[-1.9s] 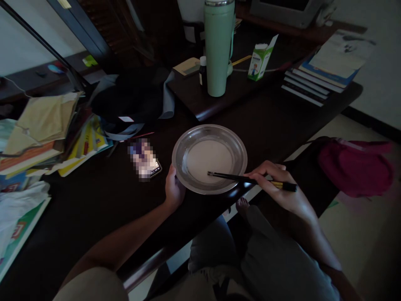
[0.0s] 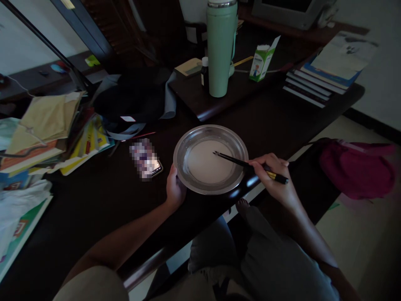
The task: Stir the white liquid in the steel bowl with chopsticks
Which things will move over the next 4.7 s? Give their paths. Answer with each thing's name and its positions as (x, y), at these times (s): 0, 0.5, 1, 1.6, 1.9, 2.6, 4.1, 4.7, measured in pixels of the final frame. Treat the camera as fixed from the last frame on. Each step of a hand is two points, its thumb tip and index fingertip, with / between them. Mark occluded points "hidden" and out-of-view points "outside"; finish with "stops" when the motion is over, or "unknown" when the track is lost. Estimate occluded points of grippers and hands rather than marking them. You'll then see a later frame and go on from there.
black chopsticks with gold bands: (251, 166) (241, 177) (245, 165) (239, 178) (236, 166) (243, 179) (238, 163) (242, 176)
right hand: (252, 161)/(250, 169) (241, 172)/(239, 179) (245, 161)/(243, 167) (238, 174)/(237, 180) (236, 162)/(234, 169) (242, 173)/(240, 181) (239, 160)/(239, 168) (241, 169)/(239, 177)

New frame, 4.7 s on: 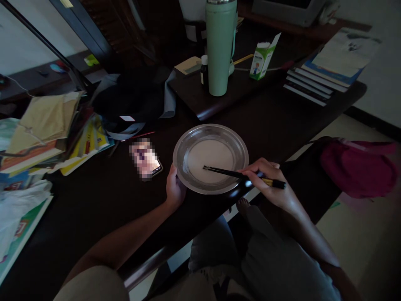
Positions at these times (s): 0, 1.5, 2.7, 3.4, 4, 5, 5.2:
black chopsticks with gold bands: (244, 176) (251, 166) (255, 176) (256, 168) (235, 171) (234, 172) (241, 165)
right hand: (243, 170)/(240, 177) (252, 161)/(249, 168) (255, 167)/(251, 176) (256, 161)/(253, 169) (236, 167)/(233, 173) (235, 168)/(232, 173) (243, 162)/(240, 167)

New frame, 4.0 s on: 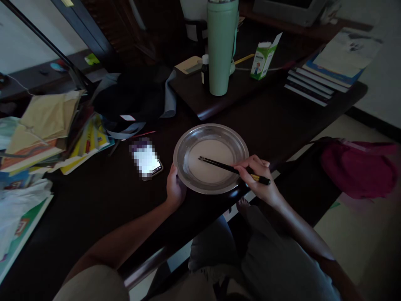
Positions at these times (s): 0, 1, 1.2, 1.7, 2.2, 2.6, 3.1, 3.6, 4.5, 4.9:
black chopsticks with gold bands: (234, 170) (233, 170) (240, 165) (248, 176) (242, 164) (258, 175) (236, 167) (256, 176) (257, 170) (240, 175)
right hand: (235, 166)/(233, 172) (234, 167)/(231, 172) (242, 161)/(239, 166) (249, 170)/(246, 178) (243, 159)/(240, 165) (256, 168)/(256, 177) (238, 164)/(236, 170) (255, 169)/(253, 178) (258, 164)/(256, 172) (239, 170)/(238, 177)

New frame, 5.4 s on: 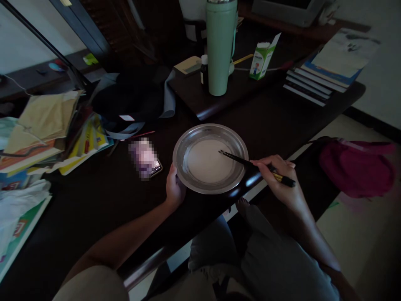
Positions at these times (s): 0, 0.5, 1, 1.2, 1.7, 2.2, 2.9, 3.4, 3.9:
black chopsticks with gold bands: (257, 167) (239, 177) (247, 165) (260, 172) (235, 172) (256, 166) (239, 165) (259, 179) (237, 166)
right hand: (258, 162)/(254, 169) (239, 172)/(235, 178) (248, 161)/(245, 168) (258, 167)/(256, 173) (234, 169)/(232, 174) (256, 161)/(253, 167) (240, 162)/(237, 167) (256, 173)/(252, 178) (237, 164)/(233, 167)

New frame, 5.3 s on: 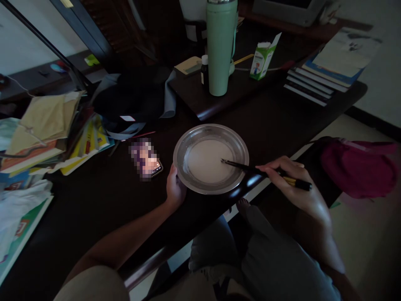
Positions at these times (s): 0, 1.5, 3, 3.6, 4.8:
black chopsticks with gold bands: (266, 173) (235, 171) (265, 176) (244, 164) (255, 167)
right hand: (264, 167)/(259, 172) (235, 168)/(232, 172) (262, 169)/(257, 175) (245, 161)/(241, 166) (255, 161)/(251, 168)

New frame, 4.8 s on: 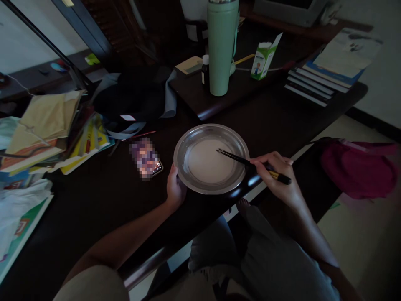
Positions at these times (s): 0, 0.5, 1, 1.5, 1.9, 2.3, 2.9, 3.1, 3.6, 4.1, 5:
black chopsticks with gold bands: (254, 166) (247, 178) (255, 166) (242, 176) (254, 167) (254, 180) (258, 168) (264, 177) (236, 166) (263, 178) (262, 177)
left hand: (176, 165)/(184, 160) (179, 163)/(186, 160) (177, 164)/(185, 160) (178, 163)/(186, 160) (177, 164)/(185, 160) (177, 163)/(185, 160) (178, 164)/(185, 159) (180, 164)/(187, 159) (182, 164)/(187, 159) stops
right hand: (254, 161)/(250, 167) (246, 172)/(243, 178) (255, 162)/(251, 167) (241, 172)/(237, 177) (255, 163)/(251, 168) (253, 173)/(249, 180) (259, 163)/(254, 168) (261, 170)/(256, 175) (238, 164)/(234, 167) (260, 173)/(256, 177) (260, 171)/(256, 176)

